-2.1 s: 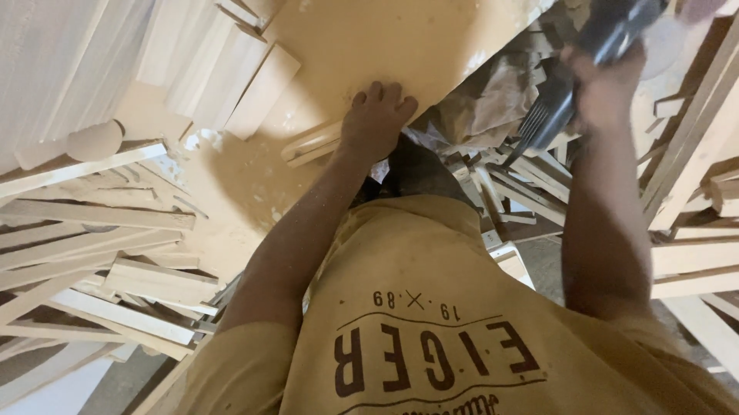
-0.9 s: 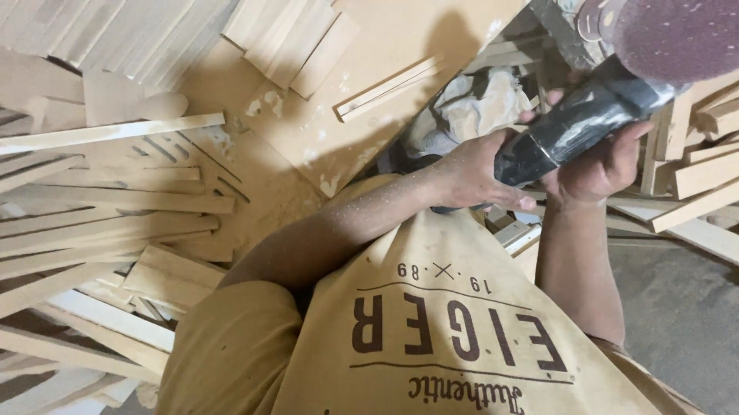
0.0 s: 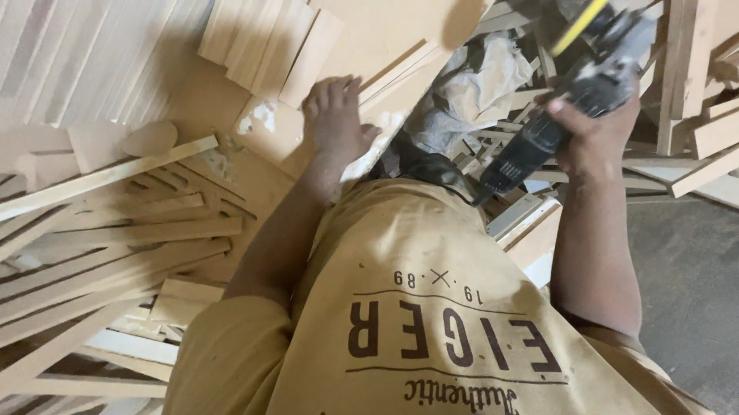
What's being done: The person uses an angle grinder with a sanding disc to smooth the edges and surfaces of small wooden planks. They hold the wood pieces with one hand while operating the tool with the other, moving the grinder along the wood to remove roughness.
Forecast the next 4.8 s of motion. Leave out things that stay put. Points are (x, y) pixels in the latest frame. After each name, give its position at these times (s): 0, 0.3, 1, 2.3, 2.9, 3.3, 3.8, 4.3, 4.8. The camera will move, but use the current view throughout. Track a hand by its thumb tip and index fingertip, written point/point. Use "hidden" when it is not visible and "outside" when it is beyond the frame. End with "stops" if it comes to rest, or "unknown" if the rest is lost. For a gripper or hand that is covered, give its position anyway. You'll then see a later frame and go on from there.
angle grinder with yellow sanding disc: (572, 104) (490, 112) (404, 123) (480, 137) (523, 173) (543, 176) (521, 185) (461, 175) (449, 177)
bunch of short wooden planks: (383, 78) (375, 95) (362, 108) (366, 105) (363, 111) (394, 99) (399, 101) (385, 101) (387, 100)
left hand: (381, 126)/(363, 78) (352, 128)/(344, 107) (337, 133)/(326, 124) (331, 136)/(323, 120) (398, 93)/(406, 76) (427, 111)/(433, 104) (408, 124)/(428, 97) (375, 118)/(381, 95) (386, 116)/(378, 99)
right hand: (552, 100)/(587, 69) (461, 137)/(505, 89) (405, 154)/(423, 101) (461, 148)/(494, 103) (500, 177)/(537, 144) (526, 182)/(557, 155) (505, 184)/(533, 160) (442, 174)/(463, 146) (430, 176)/(452, 146)

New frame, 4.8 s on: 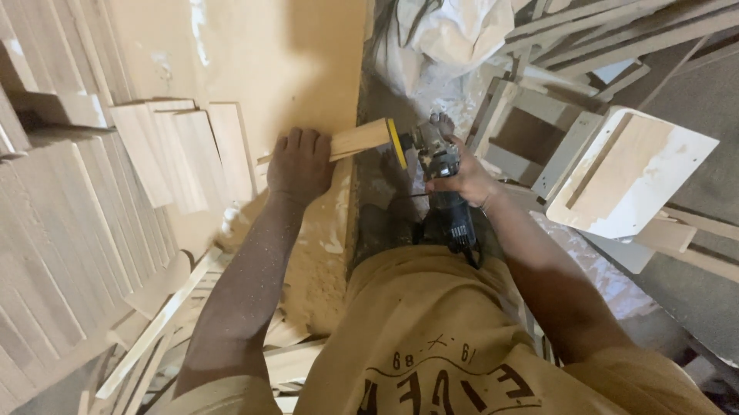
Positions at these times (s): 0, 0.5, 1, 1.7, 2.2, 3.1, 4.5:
angle grinder with yellow sanding disc: (445, 175) (448, 171) (442, 166) (444, 163) (447, 169) (515, 194) (450, 215)
bunch of short wooden planks: (326, 148) (328, 146) (326, 146) (326, 146) (331, 148) (312, 133) (339, 179)
left hand: (341, 155)/(323, 143) (336, 156)/(325, 144) (339, 156)/(325, 141) (339, 156)/(324, 143) (342, 153)/(325, 142) (334, 146)/(285, 118) (343, 197)/(315, 183)
right hand: (419, 188)/(437, 134) (416, 191)/(434, 132) (421, 180)/(432, 129) (417, 187)/(430, 137) (414, 181)/(427, 132) (483, 206)/(507, 164) (428, 235)/(459, 181)

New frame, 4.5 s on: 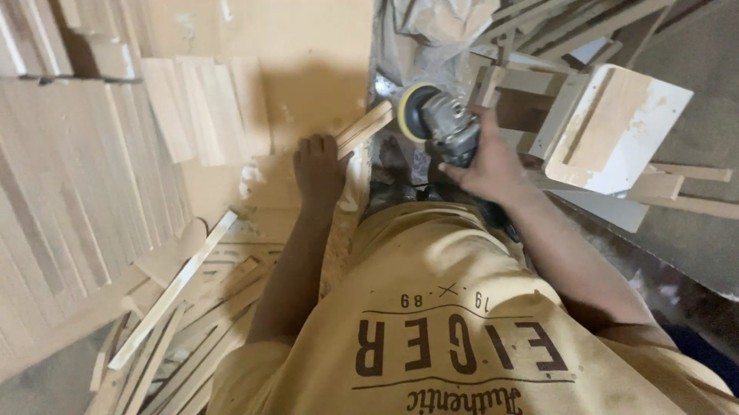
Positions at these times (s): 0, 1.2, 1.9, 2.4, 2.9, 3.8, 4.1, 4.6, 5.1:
angle grinder with yellow sanding disc: (461, 148) (428, 150) (493, 156) (487, 149) (476, 143) (455, 143) (462, 148) (456, 144) (454, 138)
left hand: (354, 156)/(327, 144) (351, 158)/(325, 140) (386, 121)/(389, 105) (386, 124)/(397, 104) (366, 151)/(345, 121) (368, 153)/(342, 148) (365, 150)/(342, 146) (359, 150)/(340, 142) (363, 148)/(339, 136)
right hand: (441, 171)/(466, 114) (420, 178)/(439, 125) (472, 167)/(499, 118) (469, 155)/(487, 112) (462, 153)/(461, 115) (442, 157)/(432, 121) (443, 162)/(434, 123) (442, 161)/(434, 119) (436, 148)/(428, 115)

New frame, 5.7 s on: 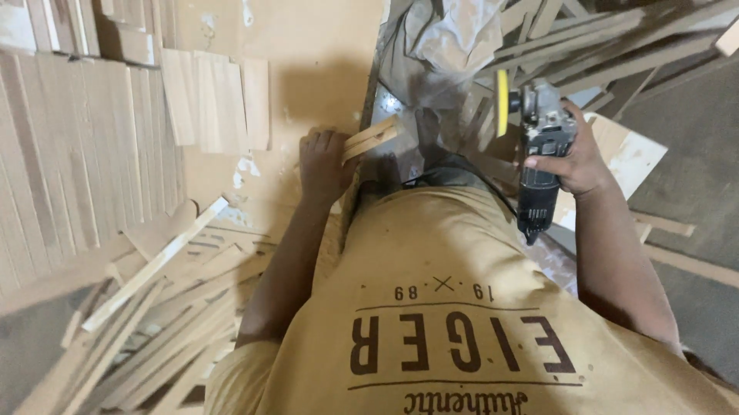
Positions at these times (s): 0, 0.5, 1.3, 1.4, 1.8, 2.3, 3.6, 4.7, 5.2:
angle grinder with yellow sanding disc: (543, 148) (575, 83) (554, 64) (547, 70) (539, 100) (549, 123) (354, 137) (512, 111) (512, 107)
bunch of short wooden planks: (350, 148) (428, 110) (325, 107) (314, 119) (315, 140) (316, 149) (324, 144) (319, 110) (304, 134)
left hand: (364, 157)/(349, 138) (445, 143)/(410, 116) (336, 109)/(318, 109) (330, 119)/(311, 121) (333, 141)/(310, 131) (350, 97)/(330, 87) (327, 169)/(302, 163) (339, 83)/(331, 72) (304, 167)/(276, 150)
right hand: (523, 164)/(544, 111) (550, 106)/(571, 47) (527, 81)/(560, 23) (521, 87)/(555, 32) (516, 112)/(551, 64) (522, 139)/(562, 89) (366, 160)/(358, 112) (489, 133)/(523, 82) (488, 125)/(517, 72)

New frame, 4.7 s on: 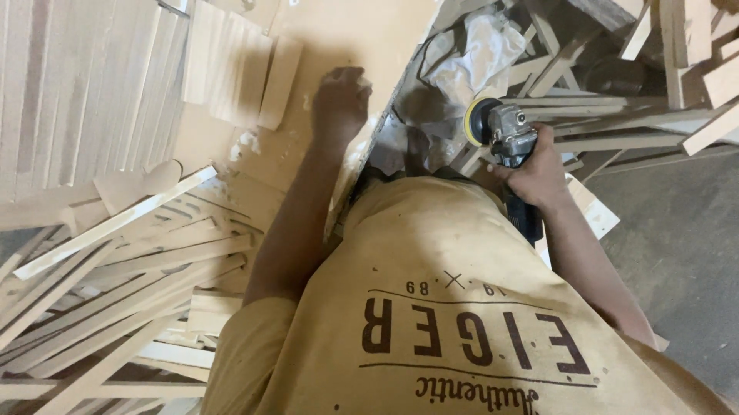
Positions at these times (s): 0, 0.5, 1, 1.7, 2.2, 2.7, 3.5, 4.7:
angle grinder with yellow sanding disc: (515, 154) (516, 151) (499, 154) (556, 168) (567, 156) (528, 137) (500, 170) (504, 170)
bunch of short wooden planks: (341, 106) (328, 126) (336, 142) outside outside outside outside hidden
left hand: (367, 86)/(361, 74) (316, 157)/(295, 134) (334, 172)/(313, 150) outside (406, 12)/(405, 2) (268, 94)/(216, 78) (278, 95)/(247, 80) (271, 92)/(256, 84)
right hand: (491, 169)/(529, 132) (493, 161)/(527, 123) (481, 169)/(511, 126) (531, 176)/(572, 150) (544, 165)/(582, 138) (505, 149)/(537, 109) (478, 183)/(514, 144) (482, 182)/(519, 144)

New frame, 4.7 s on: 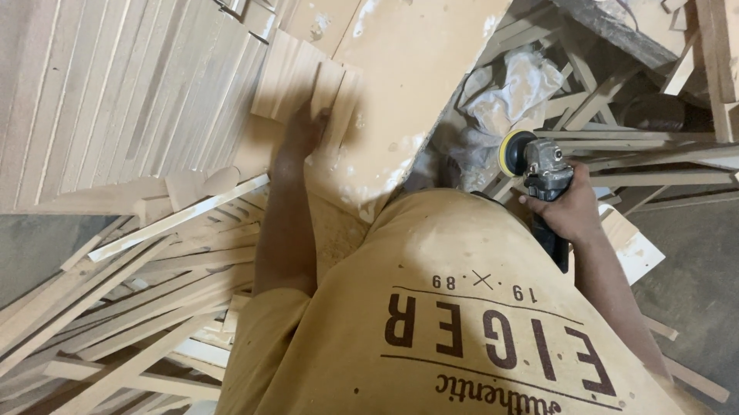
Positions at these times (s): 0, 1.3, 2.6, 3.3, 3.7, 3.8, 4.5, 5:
angle grinder with yellow sanding disc: (547, 189) (549, 198) (573, 204) (580, 204) (576, 196) (579, 193) (583, 196) (564, 209)
bunch of short pale wooden planks: (333, 104) (340, 124) (388, 128) (385, 135) (503, 124) (530, 136) (582, 158) (531, 93)
left hand: (329, 107)/(314, 101) (373, 130)/(346, 115) (407, 133)/(409, 100) (421, 127)/(408, 103) (520, 145)/(507, 99) (546, 152)/(543, 105) (525, 130)/(601, 67) (457, 31)/outside
right hand: (525, 199)/(563, 164) (526, 207)/(566, 173) (549, 210)/(589, 176) (555, 211)/(596, 179) (554, 204)/(592, 171) (556, 201)/(592, 168) (555, 200)/(590, 179) (529, 215)/(577, 189)

